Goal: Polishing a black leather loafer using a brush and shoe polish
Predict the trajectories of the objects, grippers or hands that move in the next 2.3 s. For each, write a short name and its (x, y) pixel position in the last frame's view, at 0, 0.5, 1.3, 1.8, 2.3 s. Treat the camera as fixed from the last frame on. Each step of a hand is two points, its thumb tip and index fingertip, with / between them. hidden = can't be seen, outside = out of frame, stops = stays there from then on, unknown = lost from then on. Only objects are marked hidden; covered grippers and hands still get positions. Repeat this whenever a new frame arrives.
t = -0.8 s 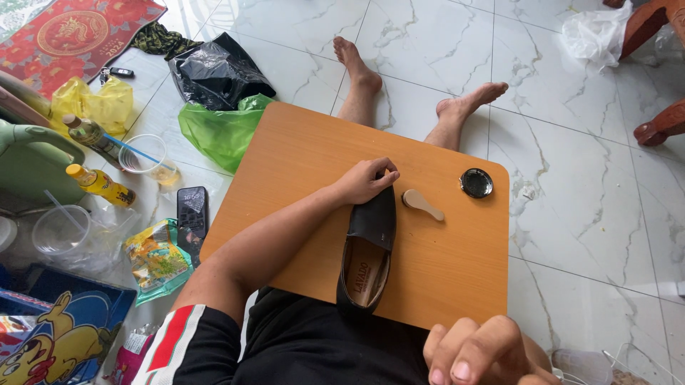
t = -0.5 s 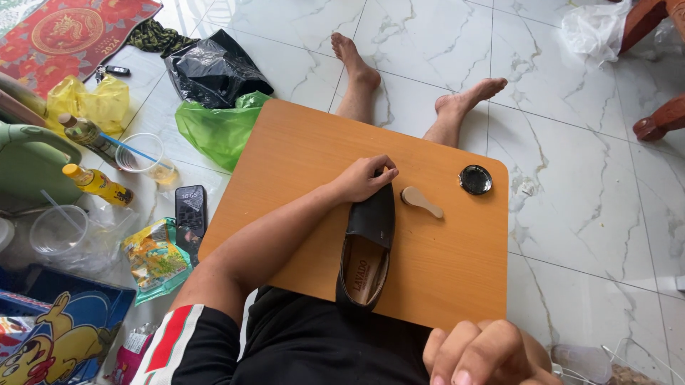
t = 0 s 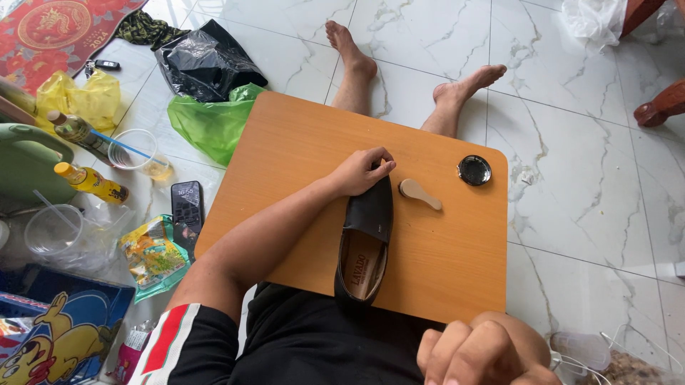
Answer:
right hand: outside (484, 373)/outside (493, 372)/outside (482, 371)/(494, 378) (485, 382)/outside

